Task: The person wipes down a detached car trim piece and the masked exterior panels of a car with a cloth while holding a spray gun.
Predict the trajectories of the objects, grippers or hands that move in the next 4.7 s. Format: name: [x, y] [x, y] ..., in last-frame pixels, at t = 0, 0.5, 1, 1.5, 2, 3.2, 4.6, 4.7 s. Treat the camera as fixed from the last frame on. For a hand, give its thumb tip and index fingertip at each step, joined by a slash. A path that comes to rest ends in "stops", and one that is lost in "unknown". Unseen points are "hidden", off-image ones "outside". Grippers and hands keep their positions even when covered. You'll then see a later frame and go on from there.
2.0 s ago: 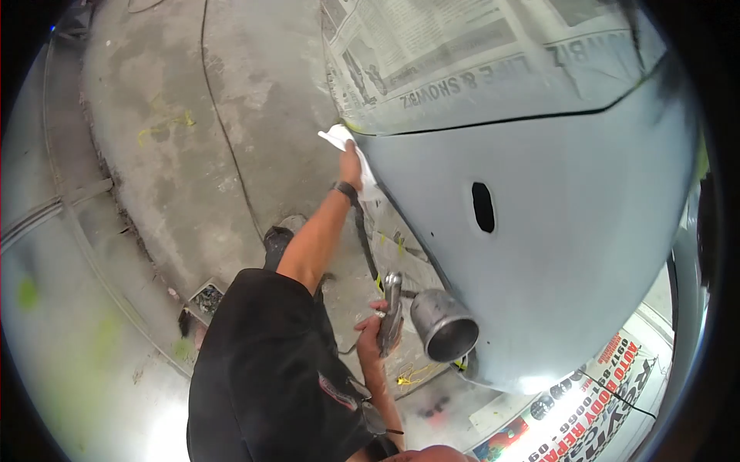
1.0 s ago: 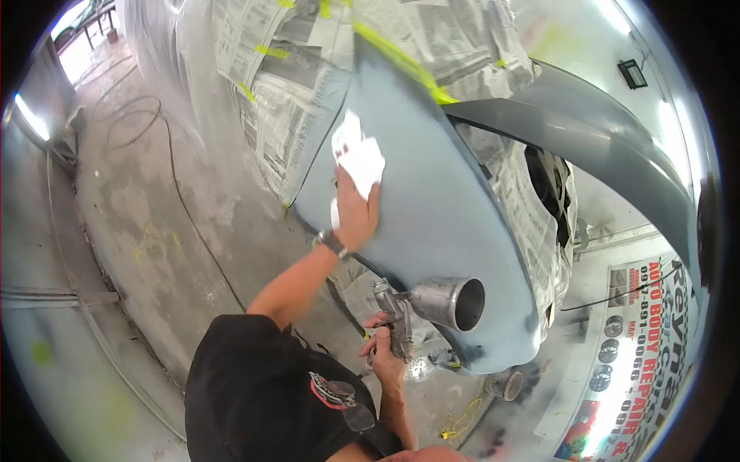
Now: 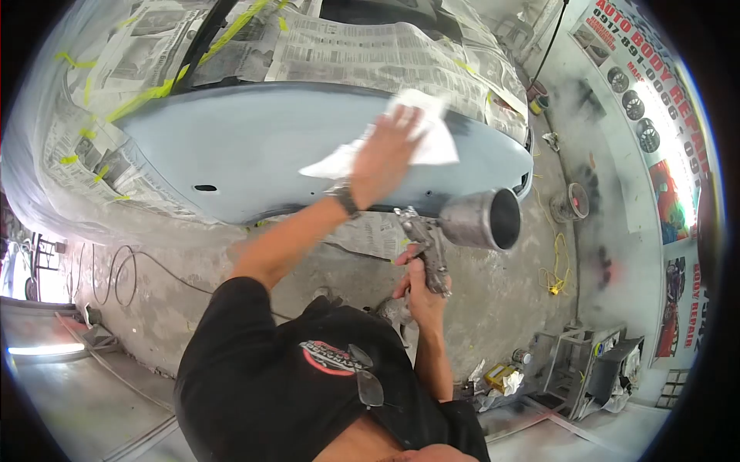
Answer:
white wiping cloth: [414, 134] [289, 165] [337, 179] [392, 211] [227, 194] [512, 203] [433, 441] [441, 445]
metal spray gun with cup: [449, 233] [441, 243] [440, 257] [451, 256] [403, 245] [527, 292] [564, 195] [563, 195]
left hand: [405, 154]/[426, 127] [297, 194]/[295, 170] [352, 201]/[345, 178] [367, 221]/[385, 213] [245, 196]/[229, 189] [501, 211]/[507, 204] outside outside
right hand: [414, 259]/[409, 250] [415, 265]/[407, 260] [422, 282]/[413, 276] [434, 279]/[423, 275] [392, 272]/[378, 267] [518, 303]/[502, 295] [562, 199]/[544, 198] [562, 198]/[540, 199]

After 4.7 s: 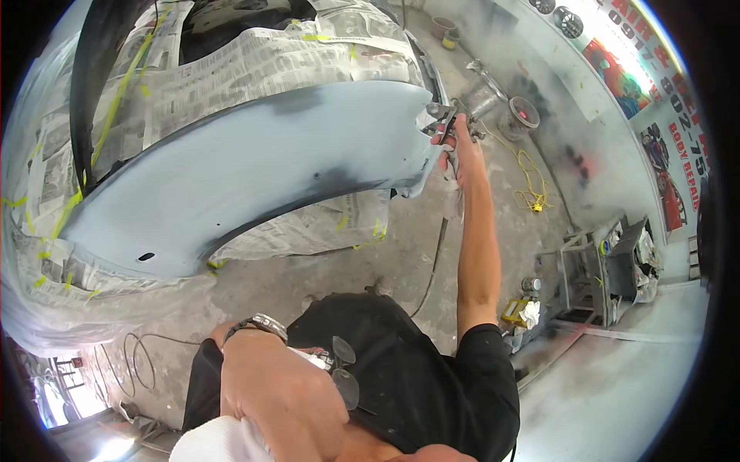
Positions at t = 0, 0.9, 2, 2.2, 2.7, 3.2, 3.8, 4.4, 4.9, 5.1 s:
white wiping cloth: [220, 441] [263, 199] [423, 178] [425, 181] [443, 155] [422, 182] [424, 179] [395, 179] [429, 181] [437, 166]
metal spray gun with cup: [465, 109] [419, 178] [471, 229] [467, 230] [479, 206] [481, 211] [473, 220] [460, 243] [482, 226] [495, 211]
left hand: outside [267, 200]/[261, 163] [408, 184]/[422, 180] [405, 190]/[425, 187] [439, 161]/[445, 154] [424, 181]/[423, 175] [424, 180]/[424, 174] [398, 194]/[393, 192] [429, 185]/[425, 183] [437, 169]/[435, 168]
right hand: [464, 112]/[442, 126] [413, 191]/[396, 202] [463, 244]/[444, 249] [458, 245]/[439, 251] [475, 214]/[459, 225] [482, 215]/[468, 227] [474, 222]/[462, 227] [460, 243]/[454, 247] [484, 228]/[471, 234] [497, 216]/[484, 224]

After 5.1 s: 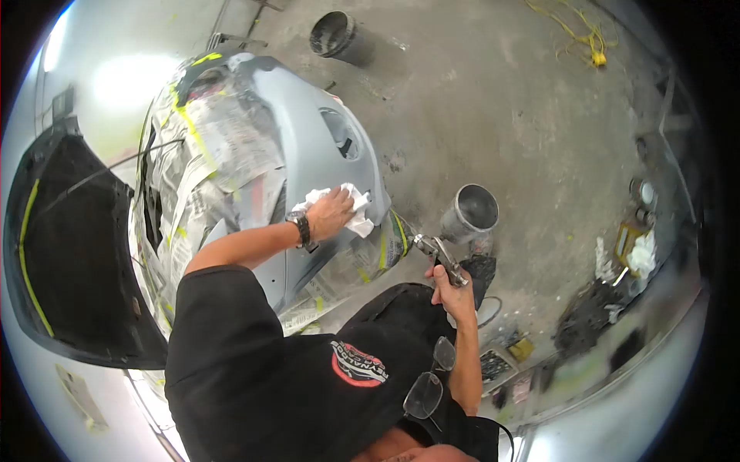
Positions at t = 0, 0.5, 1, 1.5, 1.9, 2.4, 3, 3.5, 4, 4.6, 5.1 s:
white wiping cloth: [348, 208] [326, 147] [280, 77] [277, 87] [264, 81] [245, 56] [284, 67] [344, 112] [390, 119] [332, 59] [293, 24]
metal spray gun with cup: [451, 238] [384, 172] [215, 1] [208, 3] outside outside outside outside outside [207, 14] outside
left hand: [346, 217]/[349, 211] [326, 154]/[326, 156] [284, 77]/[286, 77] [288, 92]/[282, 86] [272, 84]/[264, 76] [248, 57]/[242, 56] [291, 67]/[287, 69] [352, 116]/[348, 111] [382, 123]/[387, 121] [333, 60]/[337, 63] [294, 17]/[301, 27]
right hand: [437, 265]/[432, 274] [373, 211]/[378, 217] [209, 14]/[232, 22] [204, 8]/[228, 18] outside/[288, 11] [263, 5]/[278, 14] [277, 5]/[292, 14] outside/[401, 10] outside [204, 14]/[222, 19] outside

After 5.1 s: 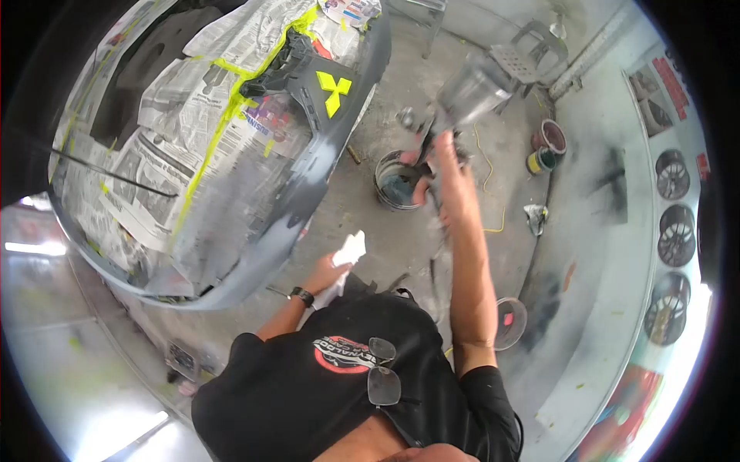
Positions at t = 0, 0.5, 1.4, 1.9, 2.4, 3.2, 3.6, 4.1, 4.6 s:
white wiping cloth: [348, 252] [316, 180] [306, 97] [257, 84] [301, 121] [299, 120] [301, 121] [302, 121] [374, 161]
metal spray gun with cup: [446, 118] [413, 103] [301, 39] [330, 27] [289, 45] [264, 53] [274, 45] [327, 5] [328, 7]
left hand: [350, 264]/[346, 255] [326, 186]/[308, 177] [331, 101]/[304, 94] [278, 83]/[253, 84] [324, 122]/[309, 120] [323, 121]/[307, 120] [325, 123]/[309, 121] [321, 121]/[312, 126] [384, 157]/[376, 171]
right hand: [448, 129]/[420, 139] [414, 111]/[401, 134] [304, 47]/[309, 67] [340, 30]/[342, 52] [291, 51]/[298, 68] [265, 66]/[279, 79] [278, 51]/[285, 66] [331, 6]/[329, 24] [330, 7]/[328, 24]

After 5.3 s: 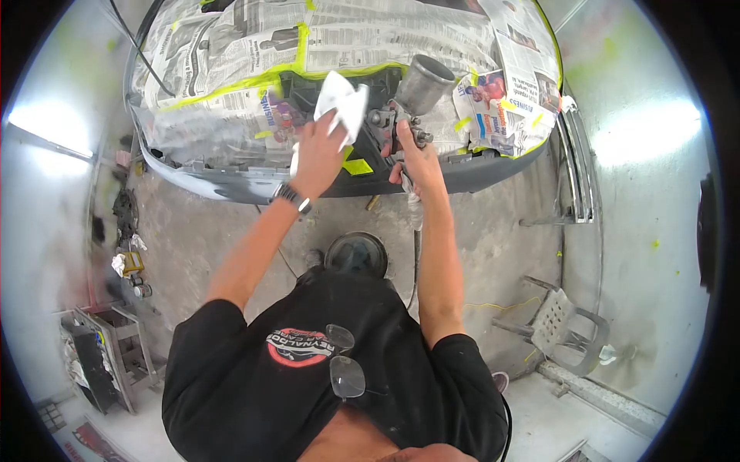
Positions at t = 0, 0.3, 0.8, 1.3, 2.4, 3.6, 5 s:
white wiping cloth: [340, 106] [377, 94] [388, 164] [312, 191] [286, 190] stops
metal spray gun with cup: [407, 111] [440, 131] [432, 185] [410, 189] [403, 183] [387, 151] [342, 173]
left hand: [336, 145]/[345, 121] [377, 116]/[382, 107] [384, 191]/[383, 185] [302, 213]/[314, 199] [303, 204]/[293, 182] stops
right hand: [403, 120]/[390, 138] [434, 142]/[415, 155] [426, 199]/[411, 209] [404, 204]/[393, 213] [390, 197]/[385, 206] [372, 170]/[370, 181] [329, 196]/[337, 204]

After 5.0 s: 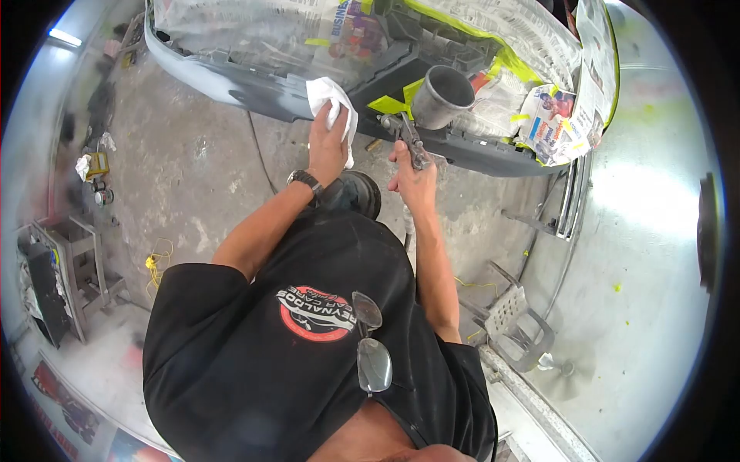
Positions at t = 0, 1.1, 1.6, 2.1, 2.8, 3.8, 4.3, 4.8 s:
white wiping cloth: [331, 107] [328, 98] [395, 130] [402, 146] [390, 112] [327, 155] [267, 218] [298, 193]
metal spray gun with cup: [419, 122] [454, 166] [497, 198] [486, 193] [496, 192] [468, 158] [456, 151] [464, 154]
left hand: [342, 136]/[346, 108] [360, 120]/[334, 97] [420, 133]/[389, 126] [376, 132]/[387, 123] [390, 109]/[396, 103] [306, 153]/[310, 152] [264, 219]/[261, 220] [286, 187]/[281, 187]
right hand: [400, 142]/[395, 151] [436, 183]/[425, 192] [486, 210]/[476, 205] [476, 206]/[462, 206] [482, 206]/[467, 209] [458, 168]/[441, 169] [442, 161]/[427, 166] [449, 162]/[433, 168]

